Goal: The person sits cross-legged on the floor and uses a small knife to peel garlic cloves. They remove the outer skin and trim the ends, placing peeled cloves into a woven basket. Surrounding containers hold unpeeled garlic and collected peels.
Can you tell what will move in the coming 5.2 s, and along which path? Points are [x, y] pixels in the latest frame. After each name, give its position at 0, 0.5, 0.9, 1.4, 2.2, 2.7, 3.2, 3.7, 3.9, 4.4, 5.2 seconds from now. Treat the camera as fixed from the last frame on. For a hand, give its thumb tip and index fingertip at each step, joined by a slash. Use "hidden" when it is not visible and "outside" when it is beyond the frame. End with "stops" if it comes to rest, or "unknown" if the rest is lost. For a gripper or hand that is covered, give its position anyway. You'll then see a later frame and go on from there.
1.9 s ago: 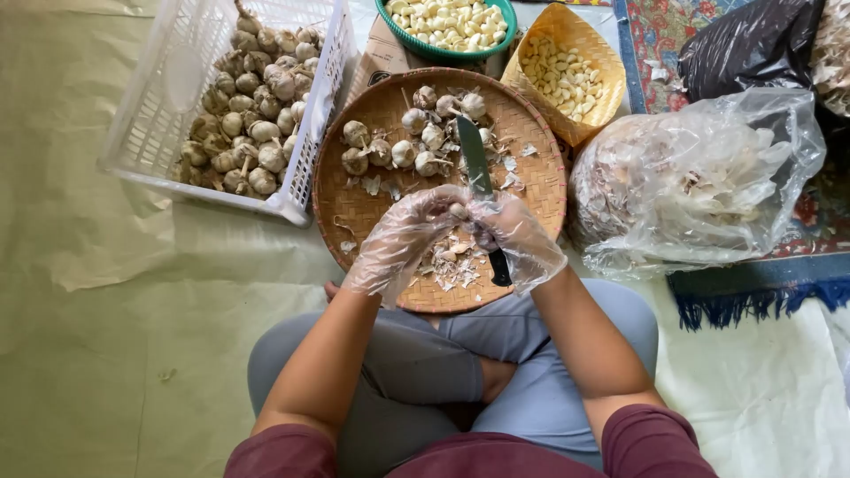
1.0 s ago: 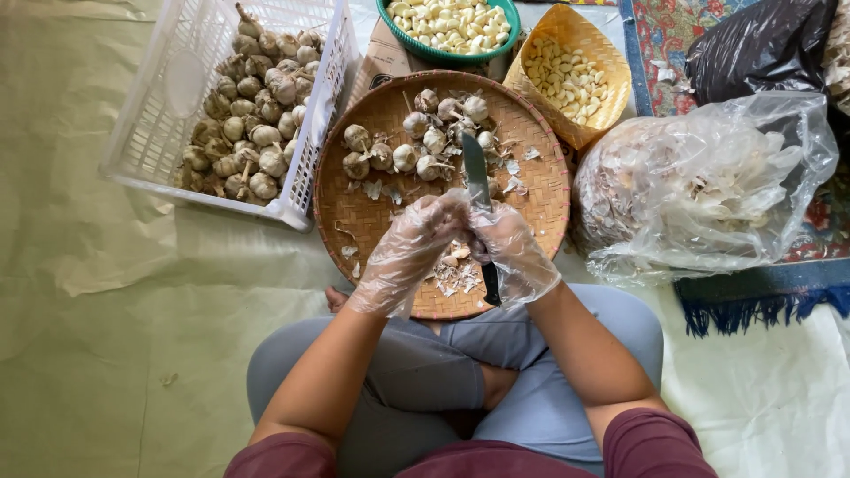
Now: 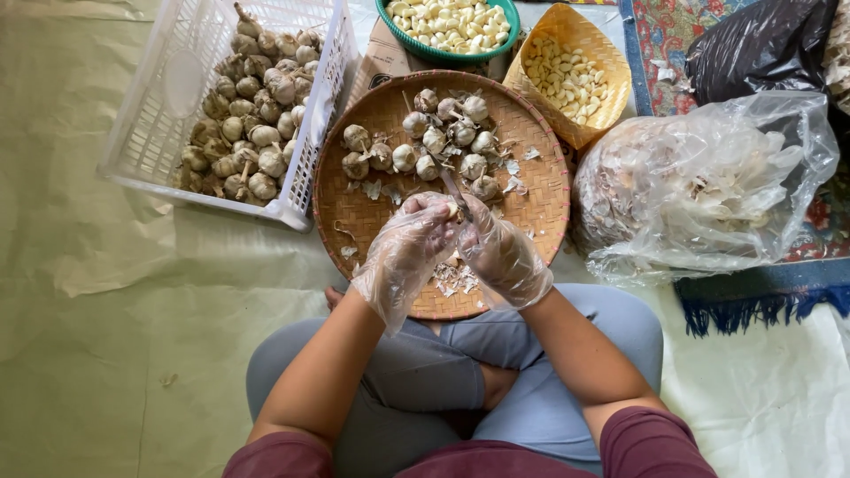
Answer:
black-handled knife: [462, 208] [458, 208] [459, 207] [466, 207] [470, 208] [454, 215] [451, 215] [480, 199] [456, 218] [452, 217] [447, 217]
left hand: [454, 207]/[439, 211] [450, 210]/[440, 216] [456, 213]/[449, 216] [458, 220]/[459, 218] [452, 231]/[459, 222] [445, 211]/[440, 201] [443, 211]/[452, 204] [455, 230]/[461, 207] [452, 221]/[450, 199] [450, 217]/[451, 200] [459, 219]/[452, 201]
right hand: [483, 234]/[471, 200] [467, 239]/[470, 214] [466, 229]/[470, 208] [465, 227]/[468, 206] [486, 217]/[475, 203] [469, 232]/[460, 211] [470, 231]/[449, 206] [487, 220]/[485, 200] [464, 230]/[460, 206] [460, 228]/[456, 208] [470, 231]/[465, 216]

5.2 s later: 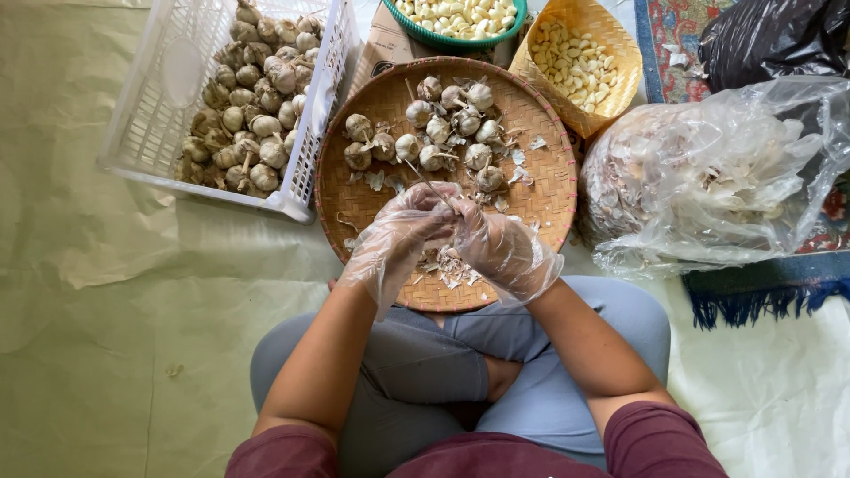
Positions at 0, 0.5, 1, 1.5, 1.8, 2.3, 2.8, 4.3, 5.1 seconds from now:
black-handled knife: [452, 207] [464, 202] [465, 203] [475, 198] [478, 196] [463, 202] [464, 202] [473, 201] [466, 205]
left hand: [463, 210]/[457, 192] [456, 212]/[449, 195] [458, 209]/[449, 190] [467, 215]/[459, 196] [459, 216]/[459, 203] [454, 208]/[451, 192] [456, 205]/[449, 190] [454, 196]/[451, 178] [436, 195]/[449, 183]
right hand: [475, 222]/[470, 207] [485, 224]/[475, 205] [483, 229]/[467, 209] [480, 226]/[456, 206] [492, 228]/[470, 204] [483, 229]/[475, 229] [477, 227]/[473, 229] [482, 219]/[483, 211] [474, 220]/[475, 188]

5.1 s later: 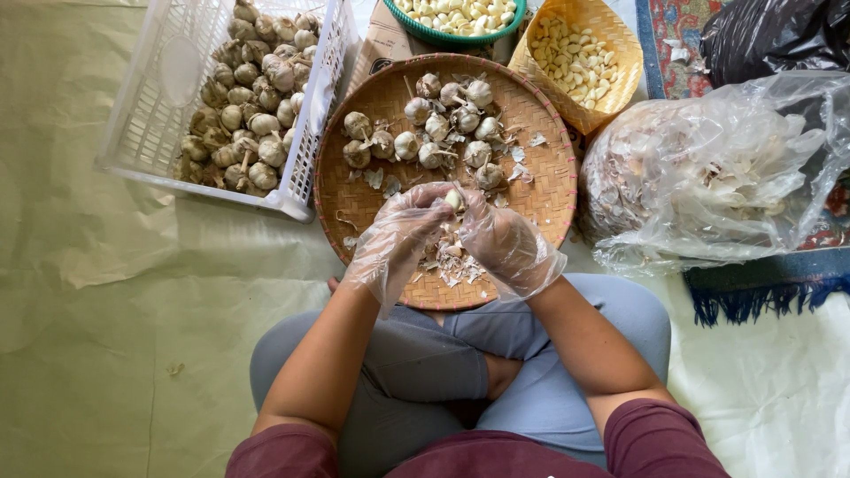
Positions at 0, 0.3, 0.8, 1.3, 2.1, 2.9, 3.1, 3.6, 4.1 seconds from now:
left hand: [435, 194]/[448, 182] [442, 197]/[450, 183] [452, 205]/[447, 201] [453, 209]/[457, 210] [460, 212]/[468, 206] [461, 202]/[460, 202] [459, 203]/[459, 202] [452, 200]/[453, 205] [469, 196]/[467, 195]
right hand: [474, 219]/[474, 187] [473, 216]/[476, 192] [483, 212]/[477, 201] [482, 225]/[472, 231] [487, 205]/[469, 215] [483, 216]/[474, 214] [486, 215]/[478, 211] [477, 215]/[472, 211] [477, 213]/[475, 211]

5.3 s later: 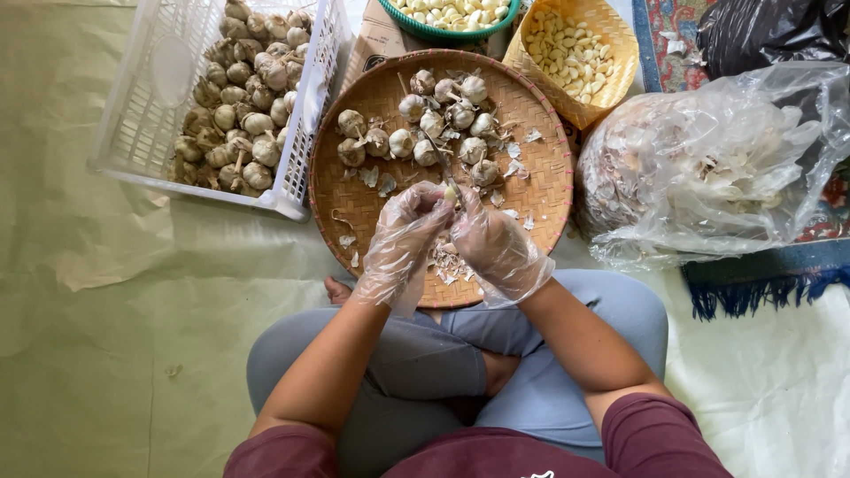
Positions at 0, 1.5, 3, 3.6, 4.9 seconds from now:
left hand: [458, 199]/[454, 196] [440, 200]/[444, 194] stops
right hand: [465, 210]/[467, 199] [486, 216]/[483, 197] [481, 219]/[478, 224] [478, 216]/[475, 213] [478, 215]/[476, 182]

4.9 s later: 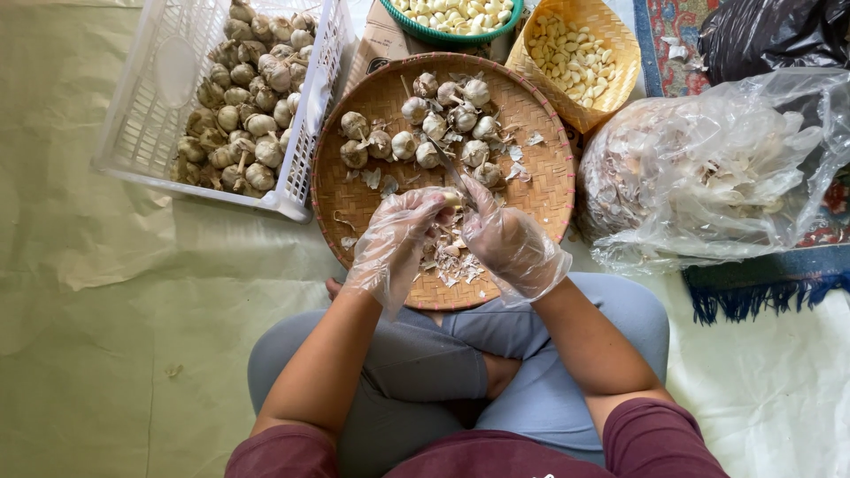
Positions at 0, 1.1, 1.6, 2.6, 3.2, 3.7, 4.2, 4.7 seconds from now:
black-handled knife: [469, 200] [463, 204] [466, 202] [490, 185] [530, 186] [528, 186] [515, 199] [500, 201]
garlic clove: [452, 197] [448, 198] [449, 195] [454, 198] [502, 187] [494, 189] [477, 207] [461, 212]
left hand: [441, 200]/[449, 202] [449, 202]/[446, 200] [447, 201]/[446, 201] [447, 209]/[450, 199] [408, 234]/[467, 176] [450, 212]/[457, 174] [330, 286]/[448, 229] [462, 219]/[461, 207]
right hand: [479, 217]/[478, 185] [487, 220]/[472, 193] [482, 220]/[475, 186] [492, 206]/[485, 171] [502, 184]/[504, 174] [498, 195]/[495, 181] [477, 224]/[486, 196] [484, 219]/[466, 196]

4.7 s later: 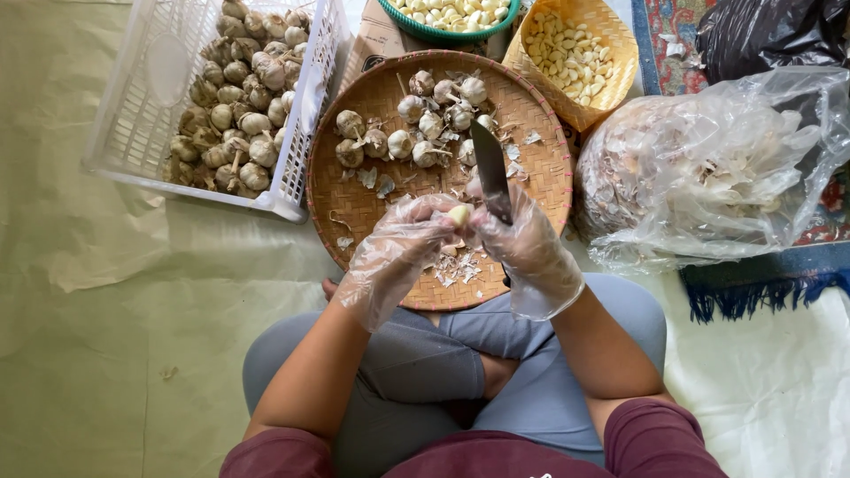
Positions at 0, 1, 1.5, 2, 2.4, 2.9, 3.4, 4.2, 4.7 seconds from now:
black-handled knife: [498, 203] [447, 213] [450, 213] [452, 205] [470, 200] [485, 201] [538, 38] [438, 241] [435, 243]
garlic clove: [458, 214] [445, 191] [445, 193] [440, 194] [442, 195] [452, 209] hidden hidden hidden
left hand: [460, 221]/[458, 208] [448, 198]/[451, 203] [444, 200]/[443, 203] [443, 205]/[442, 195] [434, 197]/[434, 198] [455, 219]/[453, 220] [398, 206]/[406, 214] [388, 241]/[395, 241] [396, 247]/[391, 248]
right hand: [481, 221]/[463, 197] [450, 238]/[447, 189] [446, 232]/[437, 193] [462, 231]/[444, 197] [487, 218]/[466, 179] [456, 216]/[466, 213] [507, 14]/[508, 24] [443, 248]/[447, 254] [439, 254]/[443, 245]

